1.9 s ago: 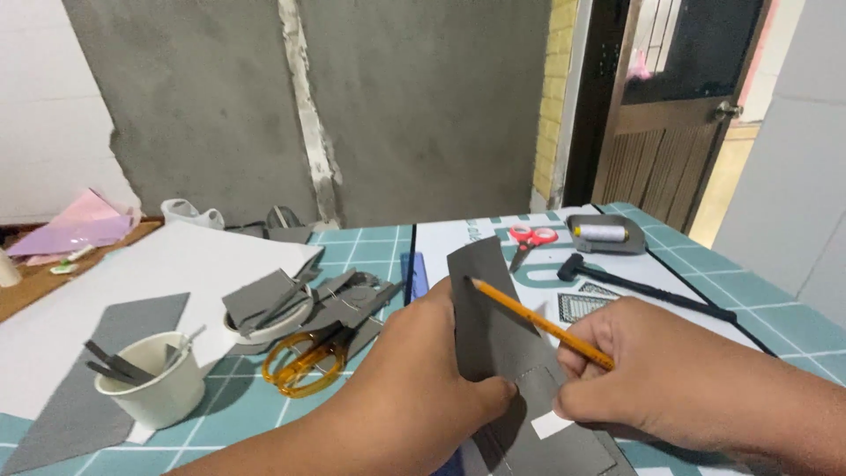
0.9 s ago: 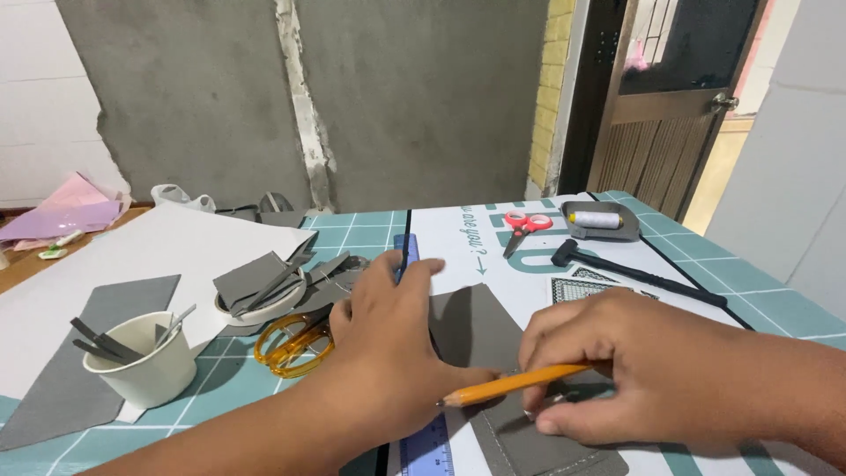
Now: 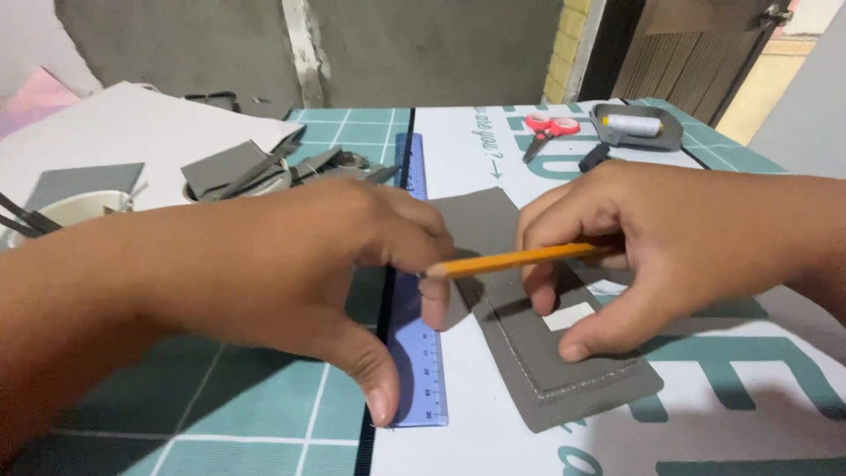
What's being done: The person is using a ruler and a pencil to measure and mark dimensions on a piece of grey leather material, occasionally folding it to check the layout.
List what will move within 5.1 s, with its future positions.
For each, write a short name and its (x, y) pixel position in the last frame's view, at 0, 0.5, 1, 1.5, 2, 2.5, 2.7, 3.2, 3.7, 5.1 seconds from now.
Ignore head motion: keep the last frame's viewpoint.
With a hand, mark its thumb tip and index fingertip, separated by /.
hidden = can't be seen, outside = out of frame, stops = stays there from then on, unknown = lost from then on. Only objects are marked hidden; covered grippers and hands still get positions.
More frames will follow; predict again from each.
orange pencil: (562, 251) (563, 251) (556, 249) (584, 244) (589, 261) (593, 267) (589, 268) (576, 265) stops
blue transparent ruler: (411, 284) (433, 320) (421, 309) (419, 193) (435, 217) (448, 228) (435, 218) (433, 228) (434, 228) (441, 229)
stitched grey leather piece: (518, 294) (523, 290) (517, 286) (516, 285) (519, 292) (516, 275) (516, 276) (517, 294) stops
left hand: (393, 421)/(432, 340) (443, 397)/(466, 313) (450, 426)/(462, 329) (465, 294)/(480, 267) (478, 347)/(474, 328) (483, 331)/(482, 325) (488, 347)/(481, 342) (484, 408)/(501, 383) (473, 402)/(498, 381) (470, 383)/(491, 374)
right hand: (565, 351)/(554, 327) (562, 350)/(552, 326) (564, 347)/(547, 324) (564, 351)/(553, 320) (561, 353)/(545, 317) (559, 353)/(541, 314) (561, 349)/(543, 316) (557, 356)/(540, 320) (557, 353)/(534, 321) (558, 355)/(533, 321)

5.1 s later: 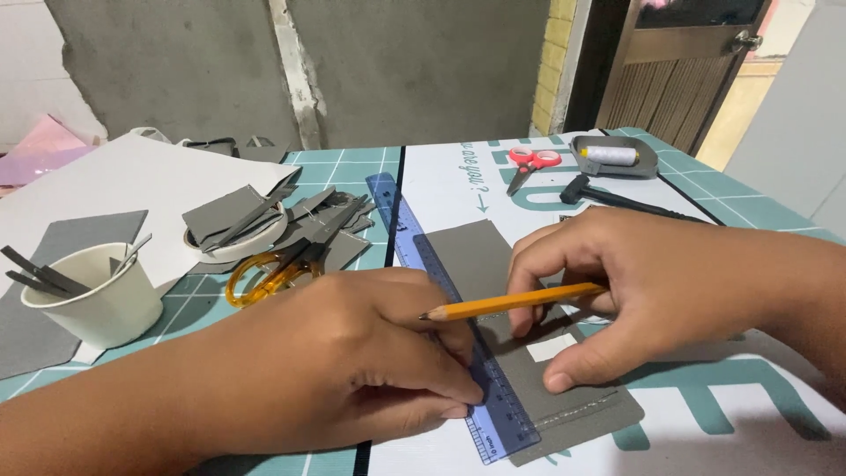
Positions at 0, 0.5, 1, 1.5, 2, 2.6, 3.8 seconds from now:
blue transparent ruler: (428, 267) (434, 272) (436, 274) (439, 274) (438, 275) (437, 274) (422, 246)
stitched grey leather piece: (504, 324) (503, 324) (503, 324) (505, 324) (504, 325) (503, 325) (511, 305)
left hand: (459, 415)/(479, 406) (461, 416)/(464, 379) (461, 414)/(464, 379) (461, 416)/(468, 381) (463, 415)/(466, 382) (461, 410)/(487, 377) (437, 359)/(472, 356)

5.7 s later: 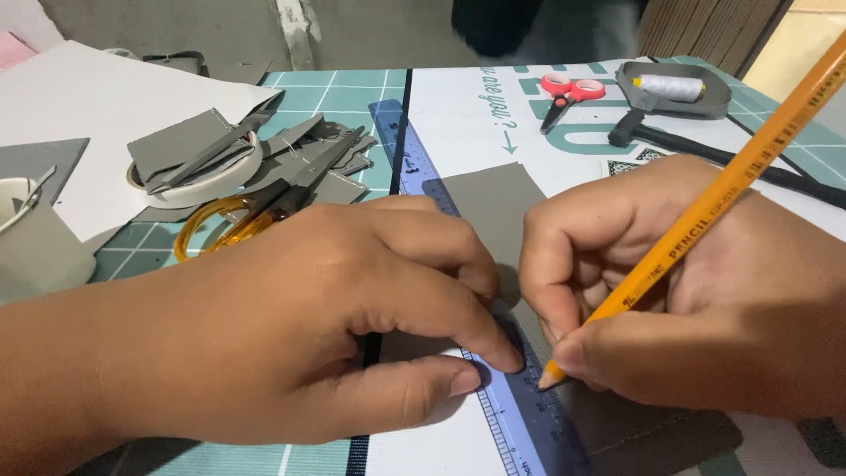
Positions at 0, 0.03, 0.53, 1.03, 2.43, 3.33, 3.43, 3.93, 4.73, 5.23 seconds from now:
orange pencil: hidden hidden hidden (750, 174) (767, 149) (656, 313) (652, 311) (703, 291) (738, 205) (733, 158)
blue transparent ruler: (500, 331) (500, 330) (508, 340) (432, 219) (437, 223) (436, 215) stops
stitched grey leather piece: (529, 324) (529, 323) (537, 333) (556, 358) (542, 321) (545, 303) (540, 301) (561, 302) (541, 298) (533, 292)
left hand: (470, 388)/(514, 378) (470, 388)/(514, 378) (472, 395)/(519, 387) (484, 451)/(525, 425) (478, 456)/(509, 420) (494, 475)/(494, 402) (490, 473)/(492, 401) (480, 427)/(515, 399) (473, 434)/(506, 400) (464, 430)/(494, 396)

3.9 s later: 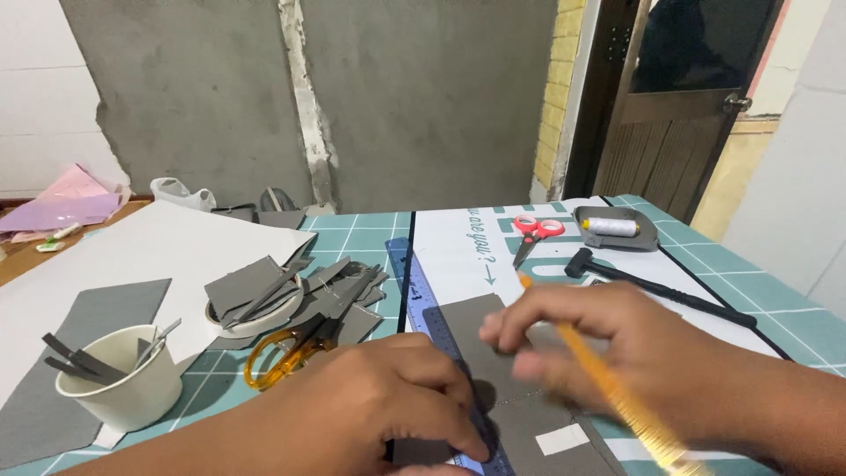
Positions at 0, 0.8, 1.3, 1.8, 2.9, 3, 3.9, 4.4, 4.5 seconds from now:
orange pencil: (611, 386) (627, 327) (622, 296) (619, 294) (621, 409) (627, 418) (631, 382) (612, 383) (609, 387)
blue transparent ruler: (439, 335) (438, 334) (438, 334) (436, 334) (383, 373) (384, 366) (420, 348) (411, 328) (411, 327)
stitched grey leather piece: (513, 394) (502, 392) (503, 388) (501, 385) (538, 424) (541, 423) (552, 415) stops
left hand: outside/(490, 463) outside/(485, 465) outside/(478, 463) (451, 472)/(477, 460) (403, 392)/(423, 375) (390, 385)/(415, 377) outside/(442, 447) outside/(462, 427) outside/(457, 428)
right hand: (527, 352)/(508, 353) (532, 455)/(544, 449) (526, 380)/(528, 384) (512, 359)/(519, 375) (611, 457)/(584, 417) (613, 467)/(604, 438) (585, 413)/(603, 367) (616, 448)/(584, 346) (605, 446)/(577, 352)

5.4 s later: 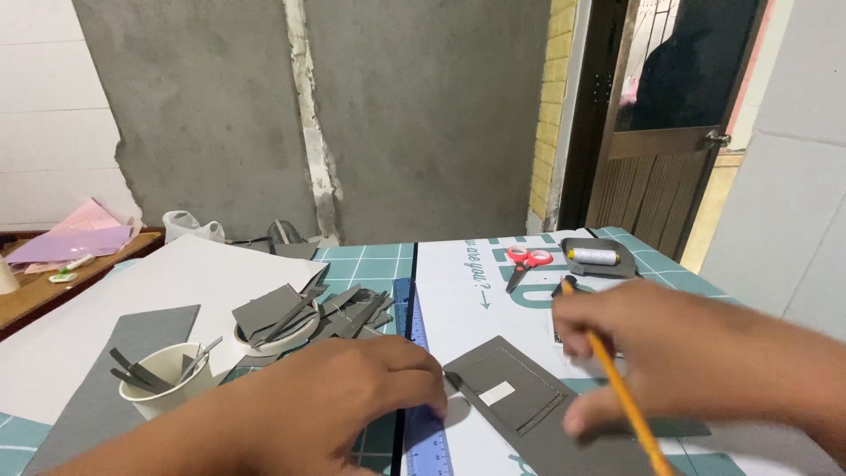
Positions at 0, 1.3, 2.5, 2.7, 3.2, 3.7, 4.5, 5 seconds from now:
orange pencil: (621, 393) (625, 428) (617, 310) (612, 308) (619, 312) (621, 316) (567, 263) (584, 392)
blue transparent ruler: (415, 337) (423, 360) (386, 426) (388, 424) (389, 338) (436, 348) (460, 336) (471, 338)
stitched grey leather piece: (545, 423) (544, 425) (538, 431) (536, 431) (531, 435) (533, 437) (533, 430) (538, 417)
left hand: outside/(446, 423) outside/(430, 413) (355, 432)/(376, 415) (365, 426)/(422, 422) (434, 416)/(380, 403) outside/(451, 334) (489, 401)/(456, 356) (489, 464)/(507, 419)
right hand: (564, 440)/(595, 369) (529, 399)/(559, 399) (520, 306)/(512, 349) (515, 303)/(508, 350) (524, 304)/(513, 351) (525, 308)/(512, 350) (507, 243)/(505, 283) (529, 399)/(525, 355)

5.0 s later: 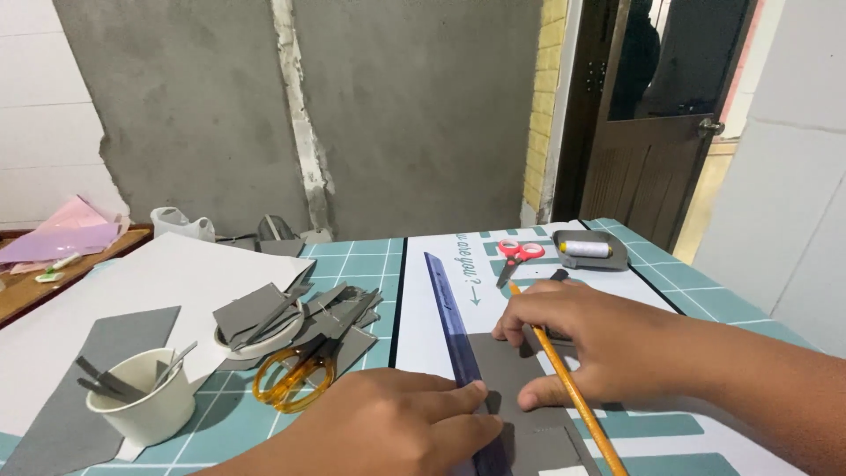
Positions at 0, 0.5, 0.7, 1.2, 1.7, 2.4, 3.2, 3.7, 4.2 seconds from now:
orange pencil: (575, 394) (578, 357) (643, 296) (602, 323) (600, 319) (584, 315) (573, 312) stops
stitched grey leather piece: (526, 423) (516, 395) (511, 390) (499, 393) (492, 399) stops
left hand: (475, 473)/(495, 425) (473, 453)/(496, 423) (473, 445)/(494, 424) (474, 415)/(487, 408) (465, 440)/(485, 422) (470, 420)/(491, 419) (463, 421)/(483, 414) (461, 416)/(470, 419) (453, 421)/(464, 423)
right hand: (519, 402)/(514, 356) (522, 337)/(522, 323) (564, 293)/(520, 353) (541, 426)/(539, 429) (527, 410)/(528, 428) (518, 393)/(534, 412) (510, 403)/(533, 413) (511, 404)/(533, 412) (509, 396)/(532, 408)

